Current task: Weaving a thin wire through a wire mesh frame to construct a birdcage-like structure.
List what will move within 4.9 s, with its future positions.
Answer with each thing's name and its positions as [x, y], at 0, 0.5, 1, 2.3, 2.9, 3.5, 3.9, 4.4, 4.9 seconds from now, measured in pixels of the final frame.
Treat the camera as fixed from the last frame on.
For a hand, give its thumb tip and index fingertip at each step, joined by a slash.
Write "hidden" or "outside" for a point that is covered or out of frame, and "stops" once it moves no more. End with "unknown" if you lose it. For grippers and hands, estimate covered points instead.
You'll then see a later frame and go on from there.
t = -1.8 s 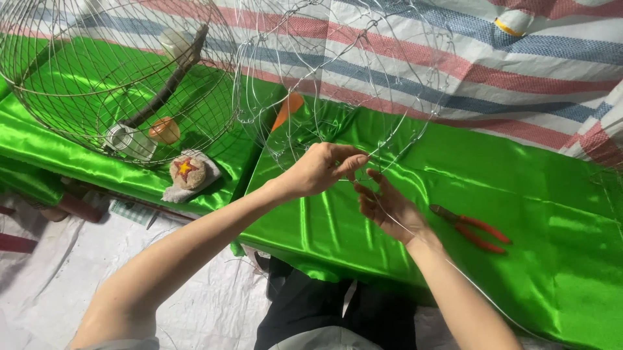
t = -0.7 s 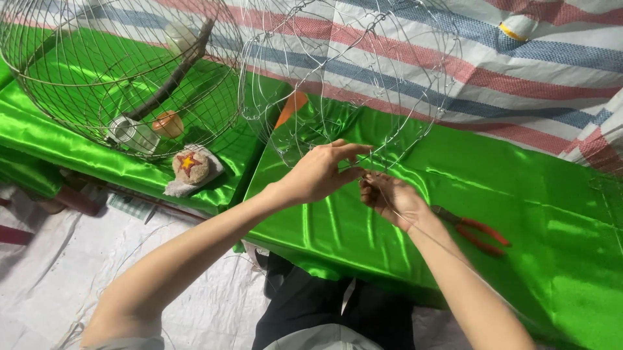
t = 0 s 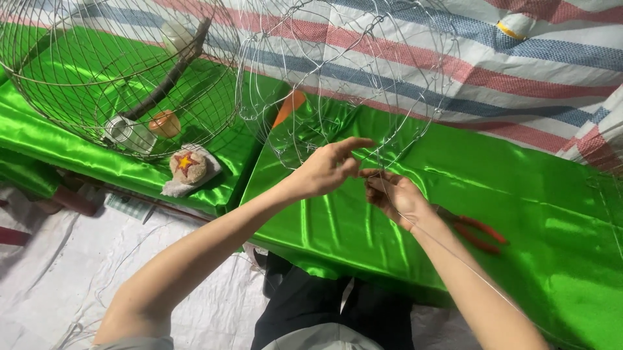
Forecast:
silver wire cage frame: [347, 76] [349, 75] [350, 74] [354, 78] [367, 78] [359, 77] [359, 79] [364, 80] [371, 84]
long thin silver wire strand: [454, 257] [443, 263] [461, 260] [486, 258] [463, 263] [470, 260] [454, 261] [469, 262] [477, 270]
left hand: [354, 164]/[373, 145] [370, 155]/[373, 154] [369, 152]/[373, 152] [365, 159]/[365, 175] [364, 160]/[369, 162] [375, 170]/[374, 159] [383, 181]/[379, 157] [380, 178]/[374, 165] [378, 185]/[370, 178]
right hand: [371, 181]/[366, 172] [375, 182]/[369, 174] [378, 178]/[370, 167] [404, 201]/[386, 192] [391, 204]/[372, 200] [407, 197]/[387, 196] [401, 203]/[382, 199] [405, 205]/[385, 204] [405, 217]/[383, 218]

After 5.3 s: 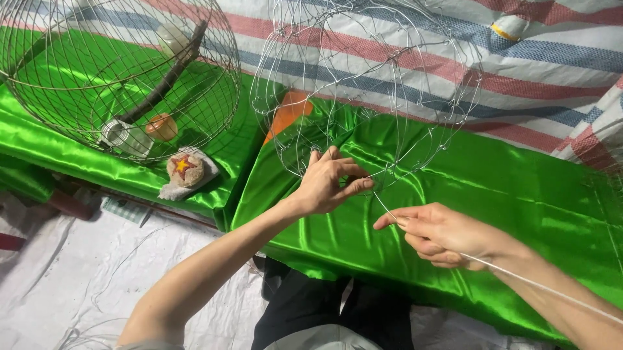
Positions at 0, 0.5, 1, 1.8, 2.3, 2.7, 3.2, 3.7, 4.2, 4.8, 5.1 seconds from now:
long thin silver wire strand: [485, 262] [488, 169] [389, 114] [448, 131] [478, 109] [400, 117] [379, 108] [402, 105] [409, 100] [486, 241] [484, 266]
left hand: [371, 185]/[366, 181] [366, 176]/[364, 175] [359, 174]/[358, 173] [352, 185]/[354, 158] [337, 191]/[332, 168] [342, 184]/[338, 167] [350, 195]/[345, 171] [363, 188]/[353, 169] [364, 188]/[358, 162] [366, 194]/[362, 166] [368, 198]/[366, 175]
right hand: [403, 221]/[378, 221] [390, 204]/[369, 207] [384, 170]/[370, 187] [401, 188]/[398, 212] [413, 190]/[409, 214] [382, 188]/[381, 211] [360, 180]/[366, 205] [376, 178]/[377, 201] [377, 174]/[379, 201] [435, 230]/[411, 248] [420, 248]/[405, 236]

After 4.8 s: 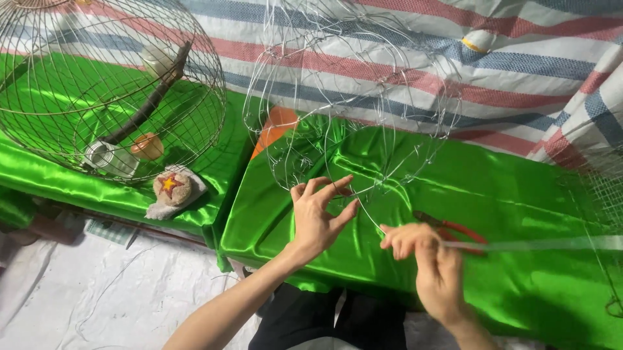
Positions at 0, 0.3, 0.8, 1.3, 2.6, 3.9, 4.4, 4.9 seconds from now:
long thin silver wire strand: [472, 246] [472, 270] [474, 233] [470, 261] [397, 302] [403, 278] [432, 273] [450, 266]
left hand: [356, 203]/[351, 176] [359, 208]/[355, 185] [357, 196]/[349, 193] [355, 200]/[351, 197] [365, 208]/[356, 207] [362, 185]/[363, 186] [364, 187]/[367, 186] [356, 191]/[361, 183]
right hand: [423, 237]/[402, 255] [410, 255]/[396, 244] [367, 201]/[360, 207] [366, 205]/[361, 207] [370, 236]/[366, 232] [371, 195]/[382, 166] [366, 196]/[371, 171] [372, 192]/[374, 172]

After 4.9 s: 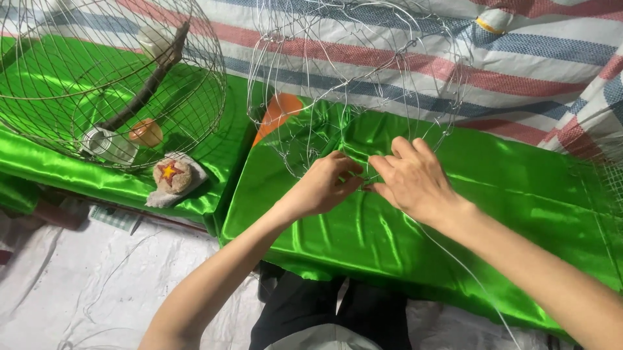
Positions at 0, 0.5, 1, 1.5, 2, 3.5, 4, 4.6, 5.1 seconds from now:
silver wire cage frame: [357, 85] [361, 80] [366, 78] [357, 80] [363, 80] [366, 76] [363, 79] [362, 81] [359, 82]
long thin silver wire strand: [453, 259] [450, 228] [488, 233] [409, 257] [470, 254] [440, 250] [423, 252] [449, 254] [411, 262]
left hand: [358, 183]/[362, 174] [362, 198]/[361, 184] [359, 181]/[360, 174] [361, 186]/[363, 178] [360, 185]/[365, 179] [362, 179]/[361, 177] [364, 180]/[363, 183] [364, 182]/[363, 185] [365, 186]/[363, 187]
right hand: [373, 184]/[376, 162] [368, 168]/[372, 151] [362, 156]/[371, 144] [359, 174]/[371, 159] [366, 172]/[375, 163] [357, 161]/[373, 157] [359, 170]/[372, 162] [361, 173]/[369, 161] [364, 166]/[364, 147]

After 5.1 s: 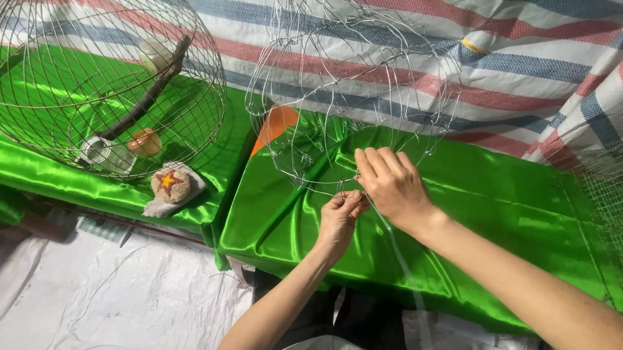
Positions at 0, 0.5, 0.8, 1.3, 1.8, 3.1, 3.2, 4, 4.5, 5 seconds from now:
long thin silver wire strand: [404, 265] [423, 265] [452, 265] [447, 258] [470, 243] [453, 264] [442, 273] [473, 248] [474, 241] [483, 213]
left hand: [359, 192]/[357, 193] [355, 195]/[361, 189] [355, 196]/[361, 188] [356, 198]/[360, 187] [356, 199]/[361, 188] [361, 202]/[366, 199] [361, 201]/[363, 198] [364, 203]/[368, 199] [365, 204]/[369, 201] [365, 206]/[369, 204]
right hand: [359, 172]/[358, 153] [361, 166]/[368, 159] [364, 165]/[367, 155] [374, 166]/[373, 157] [378, 168]/[376, 172] [368, 186]/[366, 182] [365, 193]/[366, 186] [360, 198]/[373, 182] [359, 200]/[374, 189] [361, 199]/[375, 195]

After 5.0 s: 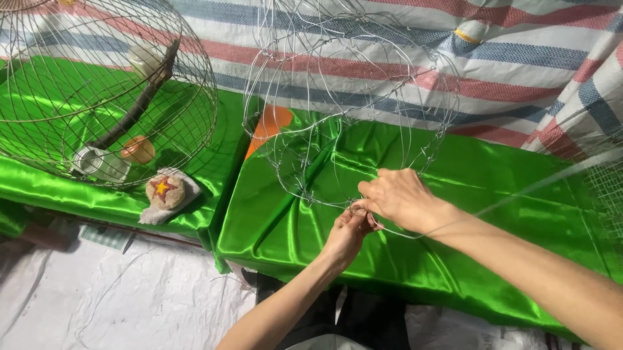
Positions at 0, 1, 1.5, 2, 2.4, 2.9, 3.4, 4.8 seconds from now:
silver wire cage frame: [351, 100] [359, 100] [359, 103] [363, 103] [362, 103] [363, 105] [364, 105] [363, 91]
long thin silver wire strand: [482, 211] [492, 215] [487, 195] [476, 139] [417, 158] [418, 153] [418, 160] [397, 109]
left hand: [363, 208]/[367, 205] [361, 207]/[364, 204] [362, 206]/[365, 206] [360, 210]/[365, 207] [361, 210]/[364, 209] [362, 211]/[364, 210] [361, 213]/[365, 211] [350, 187]/[358, 187]
right hand: [358, 201]/[372, 196] [361, 199]/[366, 192] [366, 218]/[364, 189] [370, 208]/[369, 194] [364, 195]/[374, 204] [368, 191]/[372, 203] [368, 192]/[373, 211] [363, 152]/[356, 147]

